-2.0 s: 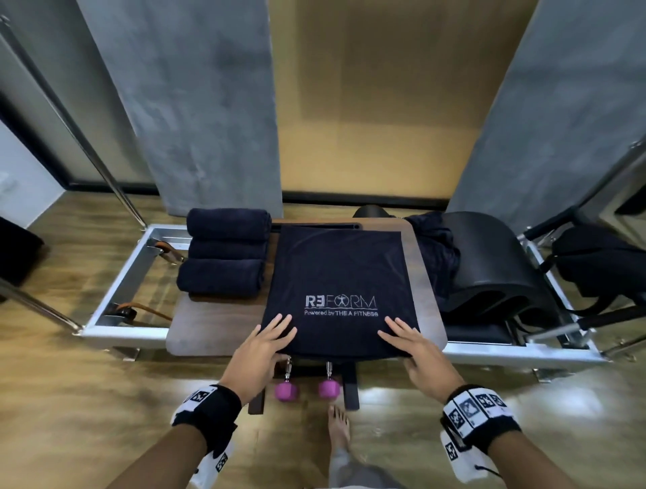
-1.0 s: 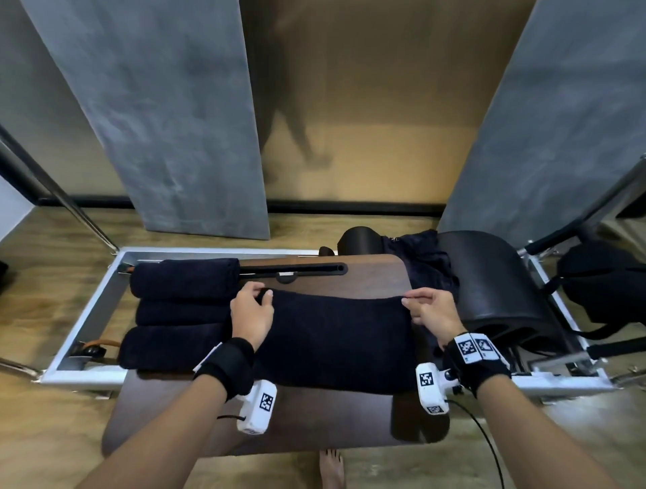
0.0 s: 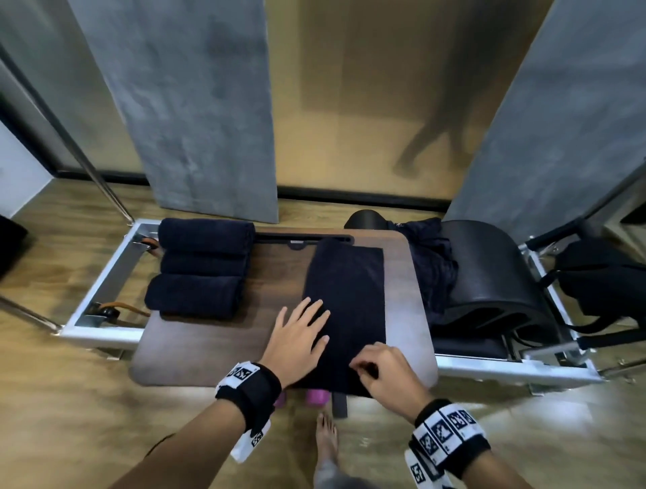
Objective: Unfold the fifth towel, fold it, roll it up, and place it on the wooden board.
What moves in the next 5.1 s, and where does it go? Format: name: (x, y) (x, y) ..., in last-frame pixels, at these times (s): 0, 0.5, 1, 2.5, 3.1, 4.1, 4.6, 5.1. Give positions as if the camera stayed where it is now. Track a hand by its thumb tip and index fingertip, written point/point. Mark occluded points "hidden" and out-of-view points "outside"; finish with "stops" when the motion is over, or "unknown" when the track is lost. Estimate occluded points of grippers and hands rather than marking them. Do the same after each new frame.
dark navy towel with logo: (345, 311) (342, 322) (343, 321) (345, 304) (346, 299) (347, 280) (345, 266) (351, 253)
left hand: (326, 336)/(327, 312) (298, 391)/(309, 354) (297, 365)/(301, 371) (318, 331)/(326, 336) (331, 337)/(327, 320) (328, 285)/(325, 285) (330, 270)/(323, 257) (333, 236)/(317, 242)
right hand: (363, 372)/(349, 369) (355, 411)/(348, 381) (364, 377)/(360, 370) (347, 349)/(358, 341) (361, 325)/(356, 319) (344, 301)/(352, 287) (355, 260)/(354, 259) (367, 248)/(369, 245)

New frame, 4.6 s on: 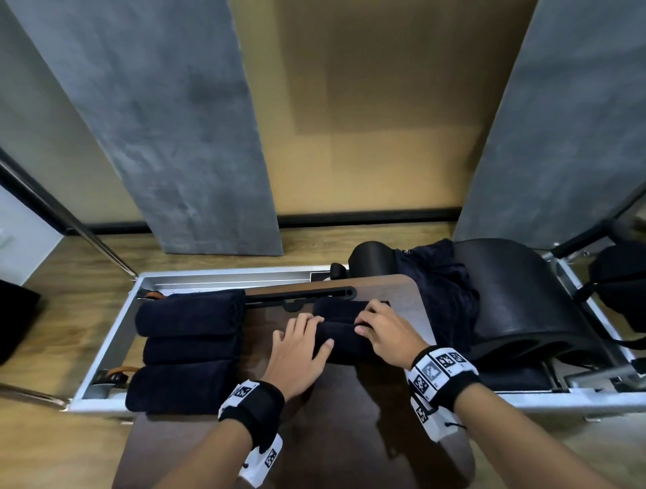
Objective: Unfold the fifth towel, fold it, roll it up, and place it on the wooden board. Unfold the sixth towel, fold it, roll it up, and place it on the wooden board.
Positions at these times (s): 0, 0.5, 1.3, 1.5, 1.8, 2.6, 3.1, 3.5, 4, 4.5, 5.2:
dark navy towel with logo: (345, 335) (349, 318) (355, 316) (345, 319) (270, 331) (184, 353) (183, 354) (183, 353) stops
left hand: (329, 339)/(321, 321) (329, 297)/(314, 301) (330, 287)/(315, 294) (320, 289)/(304, 288) (231, 302)/(215, 302) (118, 344)/(153, 342) (134, 347)/(148, 339) (137, 346)/(152, 346) (121, 372)/(131, 383) (441, 417)/(438, 437) (514, 332)/(516, 342)
right hand: (356, 325)/(356, 321) (369, 307)/(371, 300) (375, 296)/(385, 301) (368, 304)/(379, 303) (292, 319)/(307, 306) (200, 346)/(210, 337) (185, 356)/(214, 338) (195, 368)/(239, 347) (259, 381)/(282, 362) (467, 437)/(456, 437) (551, 360)/(540, 364)

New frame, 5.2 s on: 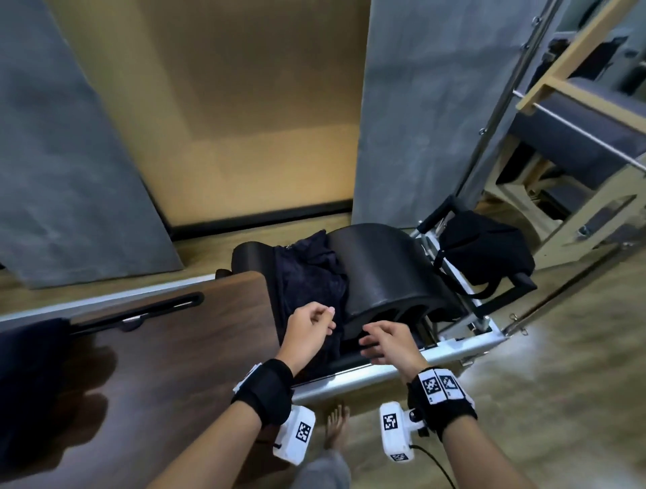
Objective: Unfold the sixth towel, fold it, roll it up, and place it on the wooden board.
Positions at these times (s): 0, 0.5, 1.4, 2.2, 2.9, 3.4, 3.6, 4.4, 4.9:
dark navy towel with logo: (311, 285) (311, 285) (312, 247) (341, 341) outside outside outside outside outside
left hand: (331, 309)/(334, 318) (315, 255)/(319, 258) (340, 225)/(321, 217) (323, 270)/(336, 280) outside outside outside outside outside
right hand: (368, 326)/(363, 331) (336, 282)/(334, 279) (330, 200)/(320, 196) (370, 325)/(377, 316) outside outside outside outside outside

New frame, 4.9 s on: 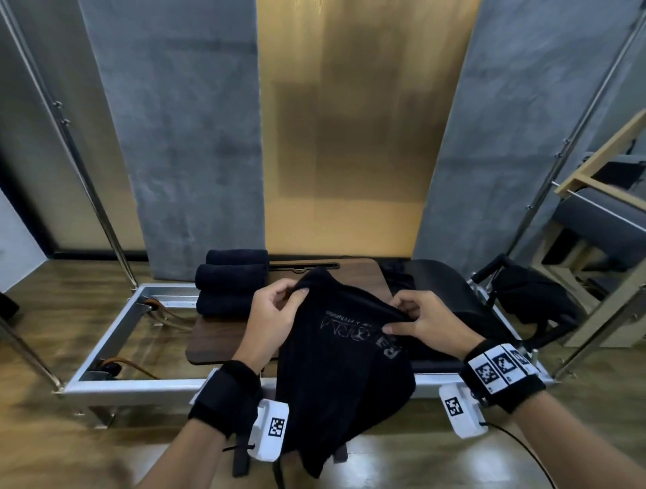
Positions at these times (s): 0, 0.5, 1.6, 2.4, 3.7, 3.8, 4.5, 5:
dark navy towel with logo: (341, 363) (327, 360) (337, 289) (335, 304) (336, 305) (335, 302) (333, 310) (331, 299)
left hand: (304, 288)/(313, 290) (293, 312)/(276, 309) (278, 243)/(277, 243) (294, 261)/(288, 257) (304, 293)/(300, 296) (307, 282)/(304, 284) (301, 328)/(292, 327) (298, 334)/(299, 321)
right hand: (383, 331)/(391, 321) (398, 301)/(402, 303) (390, 242)/(386, 239) (369, 259)/(365, 252) (371, 296)/(375, 297) (365, 284)/(369, 285) (373, 329)/(381, 327) (376, 329)/(375, 323)

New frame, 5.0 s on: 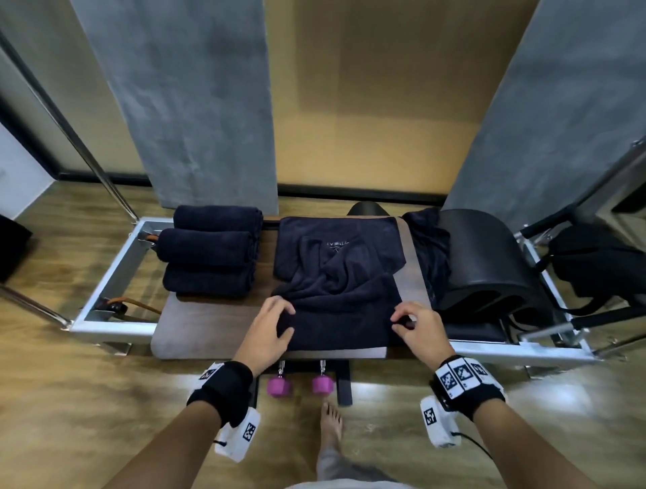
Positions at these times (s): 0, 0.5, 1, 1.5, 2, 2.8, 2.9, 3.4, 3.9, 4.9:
dark navy towel with logo: (338, 284) (337, 288) (336, 270) (348, 256) (345, 258) (353, 235) (357, 219) (348, 224) (341, 234) (344, 221)
left hand: (292, 329)/(293, 312) (268, 363)/(270, 352) (273, 291)/(271, 292) (282, 214)/(285, 210) (287, 221)/(288, 223) (289, 198)/(290, 192) (280, 189)/(280, 183) (251, 161)/(243, 164) (226, 169)/(226, 166) (238, 166)/(239, 169)
right hand: (395, 328)/(395, 321) (391, 356)/(392, 338) (402, 332)/(397, 324) (414, 217)/(412, 216) (390, 218)/(394, 219) (421, 201)/(416, 193) (432, 190)/(432, 188) (468, 165)/(471, 167) (471, 175)/(477, 167) (472, 169)/(468, 174)

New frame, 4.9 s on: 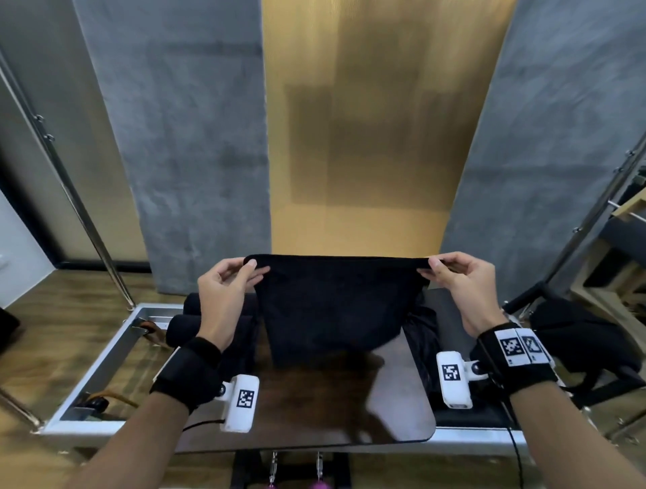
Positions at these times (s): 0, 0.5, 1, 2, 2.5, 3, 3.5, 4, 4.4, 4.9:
dark navy towel with logo: (336, 305) (330, 365) (338, 376) (340, 375) (335, 377) (330, 374) (330, 374) (328, 360) (336, 347) (335, 349)
left hand: (251, 263)/(252, 266) (248, 396)/(260, 409) (321, 351)/(316, 353) (345, 364)/(340, 323) (346, 360)/(337, 322) (310, 393)/(309, 372) (271, 452)/(292, 412) (279, 377)/(276, 383) (278, 313)/(279, 313) (291, 312)/(284, 304)
right hand: (432, 262)/(430, 266) (408, 398)/(405, 401) (400, 348)/(399, 353) (379, 312)/(384, 321) (392, 310)/(392, 315) (375, 377)/(369, 369) (376, 468)/(361, 403) (394, 386)/(387, 377) (385, 316)/(385, 305) (382, 308)/(379, 300)

